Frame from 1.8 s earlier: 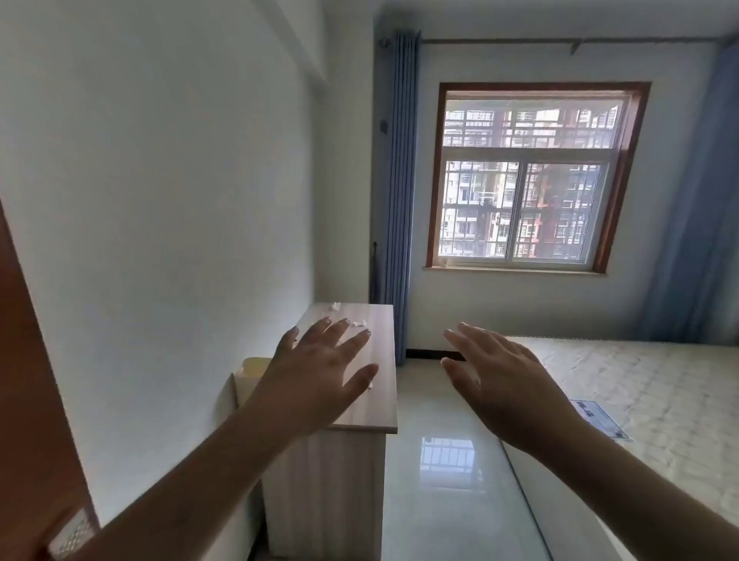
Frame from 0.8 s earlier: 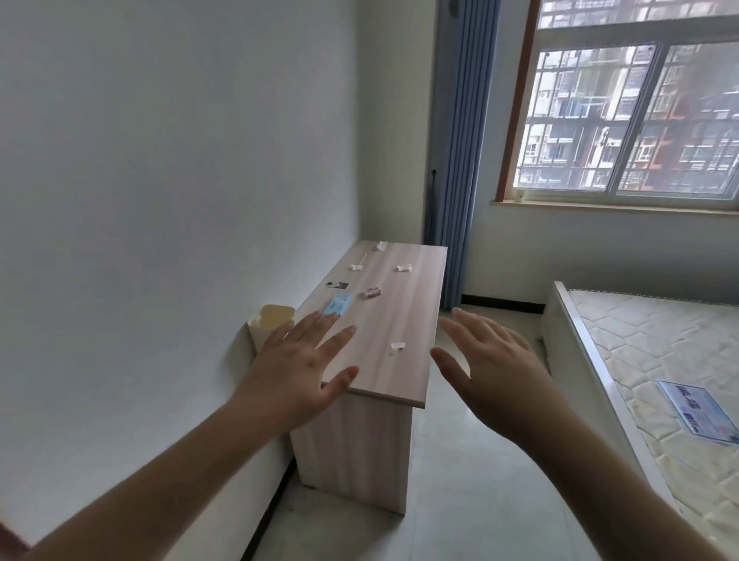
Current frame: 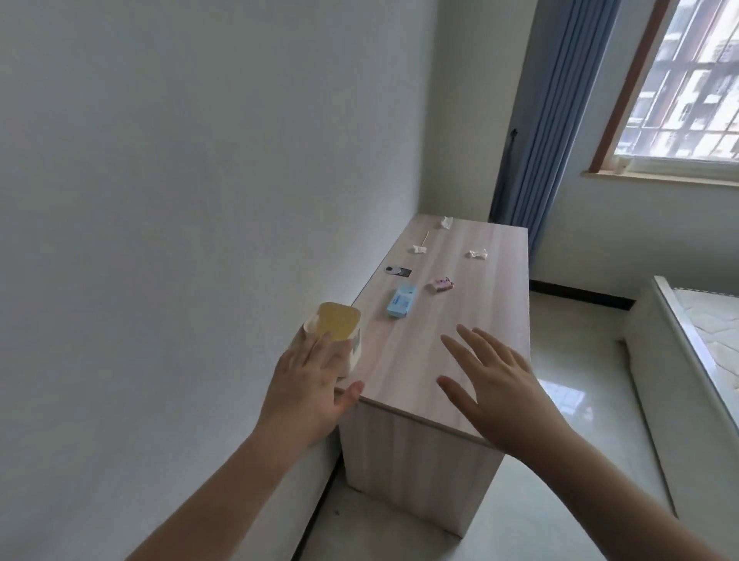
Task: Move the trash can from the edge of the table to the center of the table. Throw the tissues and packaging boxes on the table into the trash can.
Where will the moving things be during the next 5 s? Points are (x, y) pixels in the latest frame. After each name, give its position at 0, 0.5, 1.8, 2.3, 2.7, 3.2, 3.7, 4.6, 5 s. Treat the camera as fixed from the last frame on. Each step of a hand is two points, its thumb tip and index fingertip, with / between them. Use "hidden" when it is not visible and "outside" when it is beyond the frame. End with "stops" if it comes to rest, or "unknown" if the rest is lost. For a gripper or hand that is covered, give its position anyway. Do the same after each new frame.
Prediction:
small cream trash can: (335, 331) (335, 331) (333, 329) (364, 333) (397, 339) (398, 340) (409, 344) (434, 351) (433, 351)
left hand: (358, 377)/(349, 333) (364, 337)/(350, 312) (307, 330)/(314, 340) (330, 329)/(341, 339) (362, 332)/(372, 349) (365, 319)/(375, 336) (389, 342)/(386, 355) (410, 340)/(410, 349) (419, 353)/(407, 353)
right hand: (442, 375)/(443, 329) (420, 323)/(420, 300) (353, 303)/(353, 313) (385, 301)/(383, 318) (421, 309)/(419, 325) (431, 330)/(421, 342) (440, 323)/(422, 330) (485, 354)/(482, 353) (480, 368)/(478, 365)

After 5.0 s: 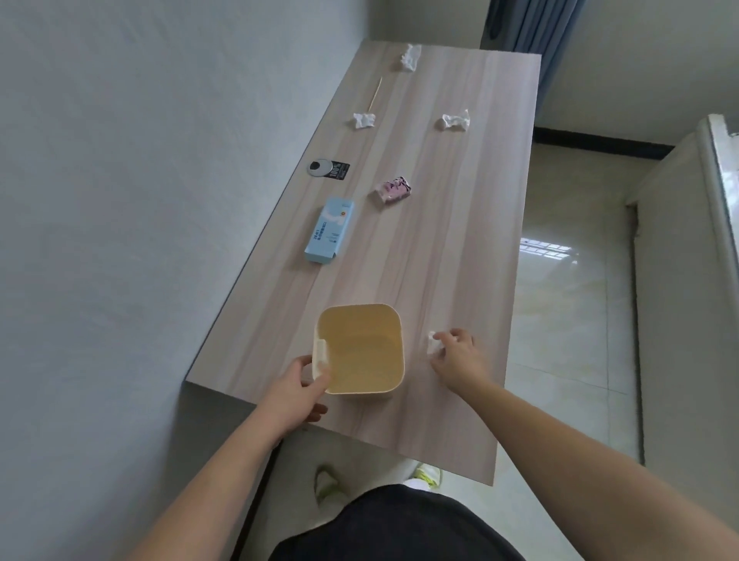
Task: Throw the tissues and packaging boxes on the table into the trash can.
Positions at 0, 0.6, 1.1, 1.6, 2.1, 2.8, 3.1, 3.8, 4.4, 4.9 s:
small cream trash can: (359, 350) (363, 351) (348, 367) (368, 398) (539, 422) (668, 385) (661, 306) (590, 186) (512, 176) (385, 240)
crumpled white tissue: (435, 342) (437, 315) (349, 379) hidden hidden hidden hidden hidden hidden hidden
left hand: (330, 371)/(318, 357) (326, 375)/(331, 367) (306, 391)/(311, 380) (321, 408)/(326, 401) (486, 427)/(488, 424) (615, 393)/(614, 393) (619, 323)/(605, 318) (552, 209)/(555, 213) (500, 211)/(509, 213) (394, 282)/(397, 276)
right hand: (436, 350)/(435, 337) (440, 322)/(442, 319) (361, 376)/(353, 359) (412, 434)/(413, 408) (656, 506)/(669, 468) outside outside (684, 179)/(673, 153) (588, 151)/(561, 127) (452, 183)/(429, 156)

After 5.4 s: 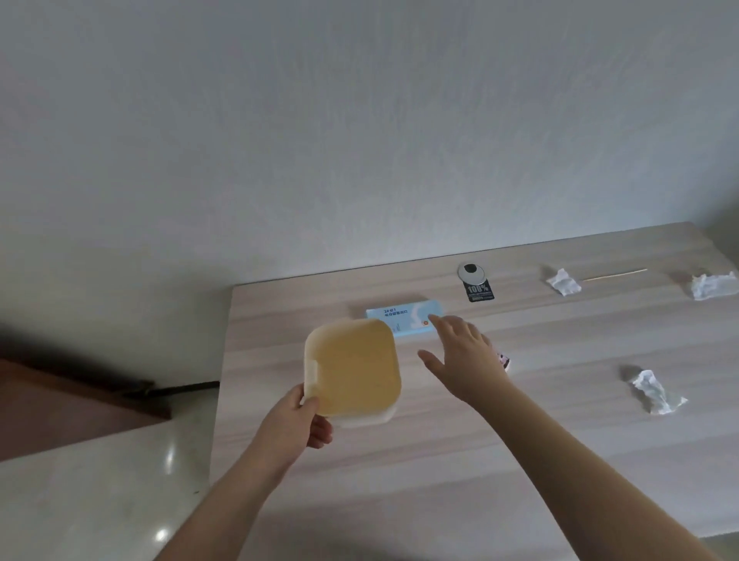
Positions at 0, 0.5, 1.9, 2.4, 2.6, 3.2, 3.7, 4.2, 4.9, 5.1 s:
small cream trash can: (352, 371) (358, 351) (372, 388) (396, 405) (425, 406) (451, 383) (451, 385) (462, 400) (494, 465) (511, 464)
light blue packaging box: (405, 319) (399, 323) (361, 393) (384, 410) (412, 411) (436, 392) (436, 396) (442, 410) (463, 459) (478, 457)
small pink packet: (503, 362) (503, 362) (503, 362) (503, 362) (503, 362) (503, 362) (484, 374) (532, 351) (509, 485) (530, 485)
left hand: (312, 402)/(327, 399) (330, 389)/(343, 383) (336, 421)/(341, 412) (357, 427)/(358, 416) (384, 425)/(385, 414) (416, 409)/(412, 395) (418, 417)/(417, 405) (428, 431)/(421, 413) (452, 486)/(446, 468) (468, 484)/(465, 468)
right hand: (421, 348)/(433, 312) (406, 338)/(408, 294) (374, 425)/(375, 359) (469, 400)/(474, 369) (503, 400)/(507, 373) (497, 377)/(492, 344) (499, 392)/(490, 368) (540, 361)/(541, 360) (556, 469)/(552, 448) (612, 476)/(606, 452)

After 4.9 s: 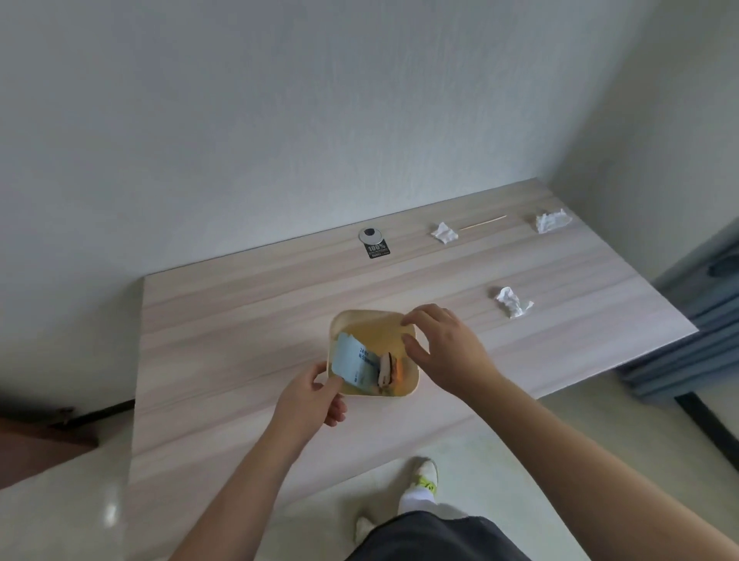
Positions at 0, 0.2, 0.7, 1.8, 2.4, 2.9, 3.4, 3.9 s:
small cream trash can: (373, 354) (385, 350) (438, 325) (473, 280) (475, 280) (455, 275) (452, 251) (441, 239)
light blue packaging box: (357, 363) (369, 360) (422, 327) (464, 284) (463, 286) (438, 279) (437, 257) (429, 245)
small pink packet: (389, 370) (404, 367) (456, 341) (488, 293) (486, 294) (469, 294) (464, 271) (457, 255)
crumpled white tissue: (512, 302) (512, 302) (512, 302) (512, 304) (512, 242) (462, 274) (459, 251) (448, 236)
left hand: (339, 374)/(338, 367) (352, 370)/(354, 364) (405, 338)/(405, 332) (455, 296)/(452, 296) (453, 295)/(445, 292) (431, 291)/(423, 286) (430, 267)/(426, 266) (429, 259)/(426, 258)
right hand: (405, 334)/(405, 323) (444, 331)/(443, 319) (514, 325)/(515, 314) (521, 308)/(516, 306) (516, 239)/(513, 243) (508, 234)/(503, 236) (496, 225)/(489, 223) (453, 229)/(439, 217)

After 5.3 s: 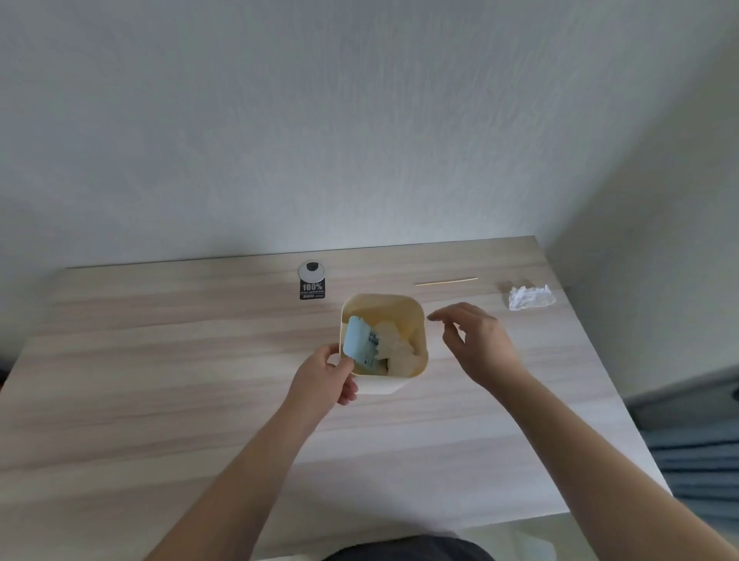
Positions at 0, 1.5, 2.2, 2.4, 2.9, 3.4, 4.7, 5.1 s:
small cream trash can: (383, 341) (453, 319) (428, 323) (423, 320) (388, 321) (381, 324) (369, 339) (373, 343)
light blue packaging box: (361, 344) (437, 323) (411, 326) (403, 325) (370, 327) (363, 332) (348, 346) (353, 349)
crumpled white tissue: (387, 338) (460, 315) (434, 314) (427, 313) (393, 310) (387, 312) (374, 330) hidden
crumpled white tissue: (402, 360) (472, 336) hidden hidden hidden hidden hidden hidden
crumpled white tissue: (530, 297) (523, 305) (456, 341) (439, 333) (407, 331) (399, 333) (386, 354) hidden
thin wooden stick: (446, 281) (446, 281) (446, 281) (446, 281) (446, 281) (444, 295) (423, 334) hidden
left hand: (347, 359)/(351, 349) (427, 337)/(427, 333) (405, 345)/(403, 339) (395, 343)/(392, 336) (362, 345)/(363, 340) (356, 351)/(357, 344) (336, 367)/(338, 354) (339, 367)/(339, 356)
right hand: (451, 326)/(431, 319) (521, 313)/(524, 305) (456, 334)/(445, 322) (458, 295)/(451, 291) (451, 296)/(443, 273) (466, 295)/(458, 286) (409, 331)/(406, 344) (395, 359)/(394, 352)

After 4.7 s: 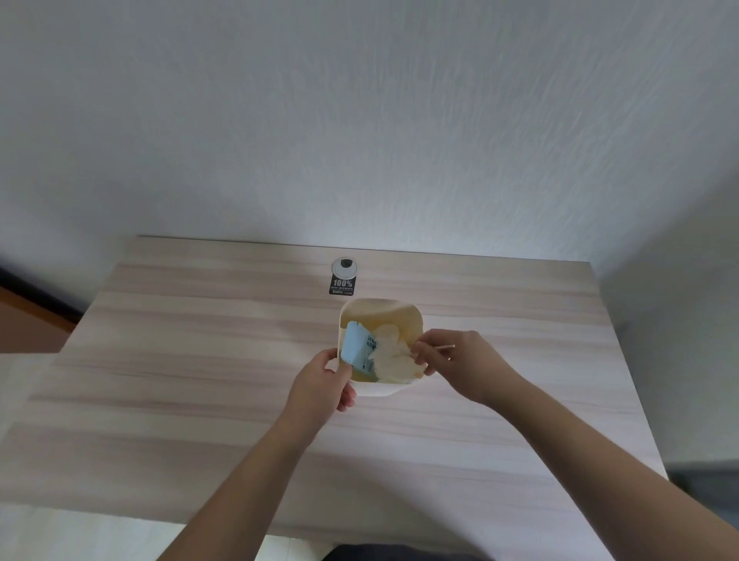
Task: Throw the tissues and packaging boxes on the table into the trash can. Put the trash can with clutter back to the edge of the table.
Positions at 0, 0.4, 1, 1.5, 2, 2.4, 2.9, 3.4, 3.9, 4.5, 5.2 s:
small cream trash can: (381, 345) (384, 349) (371, 352) (348, 362) (359, 420) (384, 421) (314, 439) (35, 538) outside outside outside
light blue packaging box: (359, 348) (363, 352) (349, 355) (326, 363) (335, 405) (362, 405) (298, 423) (8, 525) outside outside outside
small pink packet: hidden (393, 374) (384, 376) (364, 386) (356, 460) (377, 463) (313, 494) outside outside outside outside
left hand: (343, 367)/(348, 354) (345, 366)/(349, 355) (328, 372)/(334, 359) (306, 380)/(314, 367) (305, 400)/(323, 385) (322, 389)/(331, 366) (257, 469)/(269, 424) outside outside outside outside
right hand: (417, 344)/(413, 357) (400, 370)/(402, 362) (401, 354)/(406, 351) (427, 340)/(418, 344) (376, 382)/(367, 366) (421, 385)/(396, 363) (355, 405)/(333, 387) (92, 494)/(67, 470) outside outside outside

